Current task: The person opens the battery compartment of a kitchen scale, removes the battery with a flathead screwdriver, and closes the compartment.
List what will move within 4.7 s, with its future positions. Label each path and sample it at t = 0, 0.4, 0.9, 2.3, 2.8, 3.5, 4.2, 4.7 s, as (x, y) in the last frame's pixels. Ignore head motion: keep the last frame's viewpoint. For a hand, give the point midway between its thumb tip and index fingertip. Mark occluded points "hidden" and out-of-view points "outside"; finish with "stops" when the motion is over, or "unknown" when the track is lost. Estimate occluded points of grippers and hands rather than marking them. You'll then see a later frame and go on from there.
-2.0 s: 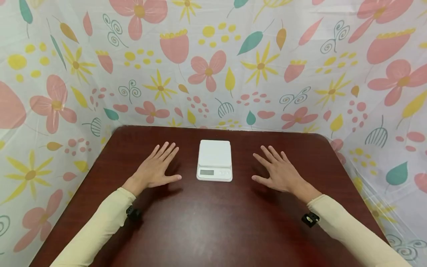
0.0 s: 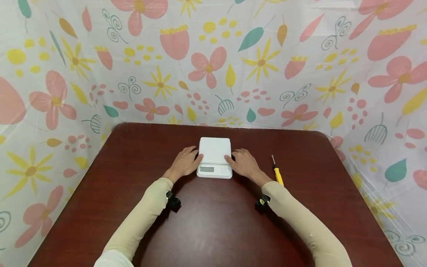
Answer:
white kitchen scale: (215, 157) (215, 158) (215, 157) (219, 151) (219, 150) (220, 161) (217, 167) (217, 170)
left hand: (207, 152) (209, 152) (208, 151) (210, 151) (209, 156) (208, 160) (206, 161) (206, 164)
right hand: (236, 156) (235, 155) (237, 153) (241, 154) (242, 159) (245, 163) (242, 167) (244, 170)

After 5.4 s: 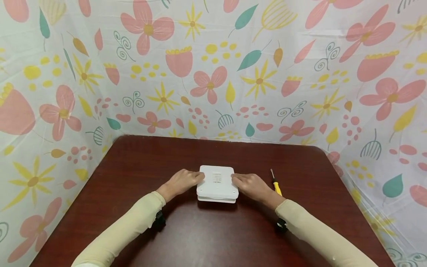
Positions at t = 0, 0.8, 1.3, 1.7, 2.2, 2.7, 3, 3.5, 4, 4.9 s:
white kitchen scale: (218, 183) (217, 187) (217, 188) (217, 188) (217, 188) (217, 188) (217, 188) (220, 182) (222, 177) (221, 173)
small white battery cover: (207, 179) (206, 183) (205, 184) (205, 185) (205, 185) (205, 185) (206, 185) (207, 182) (213, 180) (220, 179)
left hand: (206, 176) (207, 182) (207, 184) (204, 169) (207, 159) (213, 166) (213, 166) (210, 164) (204, 170) (207, 183)
right hand: (243, 181) (241, 185) (240, 187) (248, 186) (246, 195) (240, 206) (240, 207) (246, 196) (253, 175) (245, 159)

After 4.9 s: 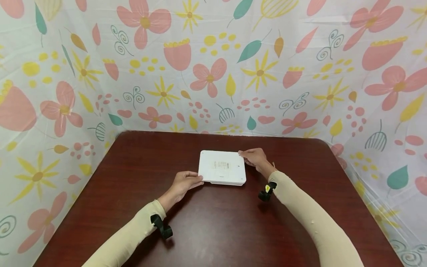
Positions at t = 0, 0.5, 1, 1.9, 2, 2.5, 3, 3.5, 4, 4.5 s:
small white battery cover: (221, 174) (220, 174) (219, 173) (219, 173) (219, 173) (220, 173) (220, 168) (221, 165) (248, 156) (285, 156)
left hand: (208, 177) (205, 175) (206, 162) (209, 164) stops
right hand: (247, 153) (247, 153) (241, 153) (229, 172) (229, 172) (230, 174) (229, 169) (231, 165) (258, 153) (295, 152)

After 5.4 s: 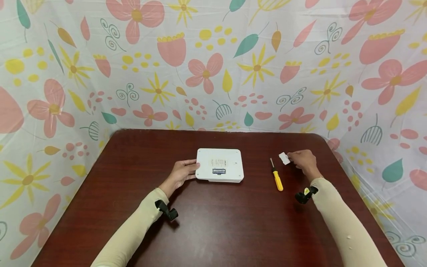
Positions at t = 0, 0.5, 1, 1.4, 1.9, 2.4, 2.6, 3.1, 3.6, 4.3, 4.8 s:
yellow-handled flathead screwdriver: (276, 174) (276, 174) (276, 174) (276, 174) (276, 174) (273, 162) (266, 157) (243, 165) (238, 164) (233, 164) (226, 165)
right hand: (296, 156) (298, 157) (295, 159) (284, 171) (282, 177) (283, 165) (277, 162) (254, 165) (247, 166) (246, 165) (237, 163)

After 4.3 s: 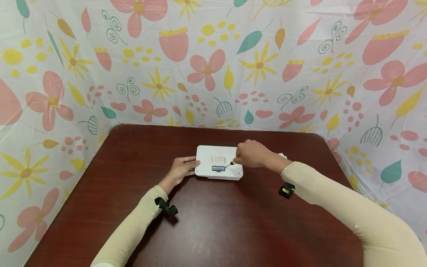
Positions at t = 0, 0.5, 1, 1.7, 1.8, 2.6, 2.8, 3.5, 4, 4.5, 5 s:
yellow-handled flathead screwdriver: (234, 162) (227, 163) (230, 161) (234, 161) (235, 161) (242, 165) (243, 166) (243, 166) (244, 160) (242, 159) (239, 164)
right hand: (247, 163) (237, 161) (240, 160) (244, 163) (244, 163) (252, 166) (252, 167) (252, 167) (253, 161) (251, 160) (249, 166)

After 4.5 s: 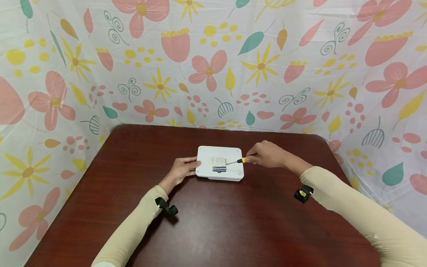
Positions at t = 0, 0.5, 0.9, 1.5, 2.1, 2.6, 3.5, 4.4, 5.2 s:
yellow-handled flathead screwdriver: (243, 160) (240, 165) (238, 165) (234, 165) (235, 166) (239, 165) (241, 167) (242, 169) (248, 165)
right hand: (252, 161) (250, 167) (249, 168) (246, 164) (249, 166) (249, 168) (249, 171) (250, 171) (256, 166)

